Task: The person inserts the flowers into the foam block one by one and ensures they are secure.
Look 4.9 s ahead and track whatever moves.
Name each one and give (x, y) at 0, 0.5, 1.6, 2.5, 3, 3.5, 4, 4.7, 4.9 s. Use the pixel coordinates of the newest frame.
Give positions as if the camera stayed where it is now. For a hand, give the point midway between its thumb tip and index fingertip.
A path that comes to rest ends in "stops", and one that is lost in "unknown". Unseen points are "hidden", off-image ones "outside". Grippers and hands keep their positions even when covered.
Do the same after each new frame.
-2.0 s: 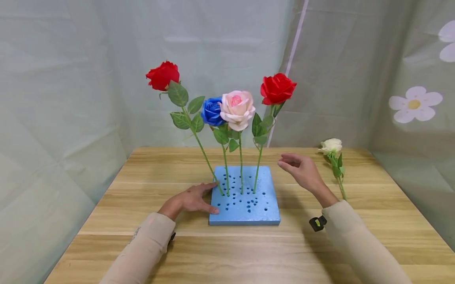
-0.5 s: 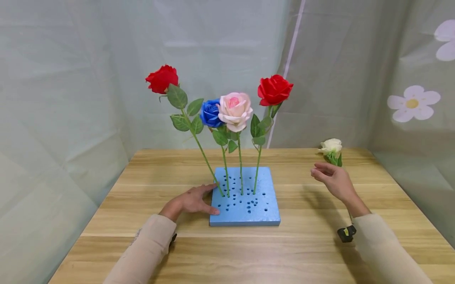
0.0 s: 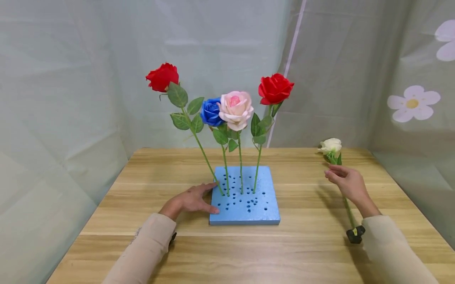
white rose with green stem: (335, 163) (335, 163) hidden (317, 146) (309, 142) (304, 137) (299, 127) (293, 120) (294, 117)
right hand: (321, 169) (330, 175) unknown

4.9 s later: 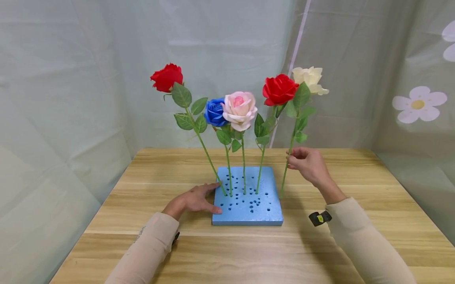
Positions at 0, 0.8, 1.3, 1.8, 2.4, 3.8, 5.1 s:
white rose with green stem: (298, 118) (301, 124) (291, 127) (288, 130) (291, 131) (281, 136) (273, 146)
right hand: (281, 158) (277, 162) (269, 164) (266, 169) (265, 172) (261, 176) (257, 178)

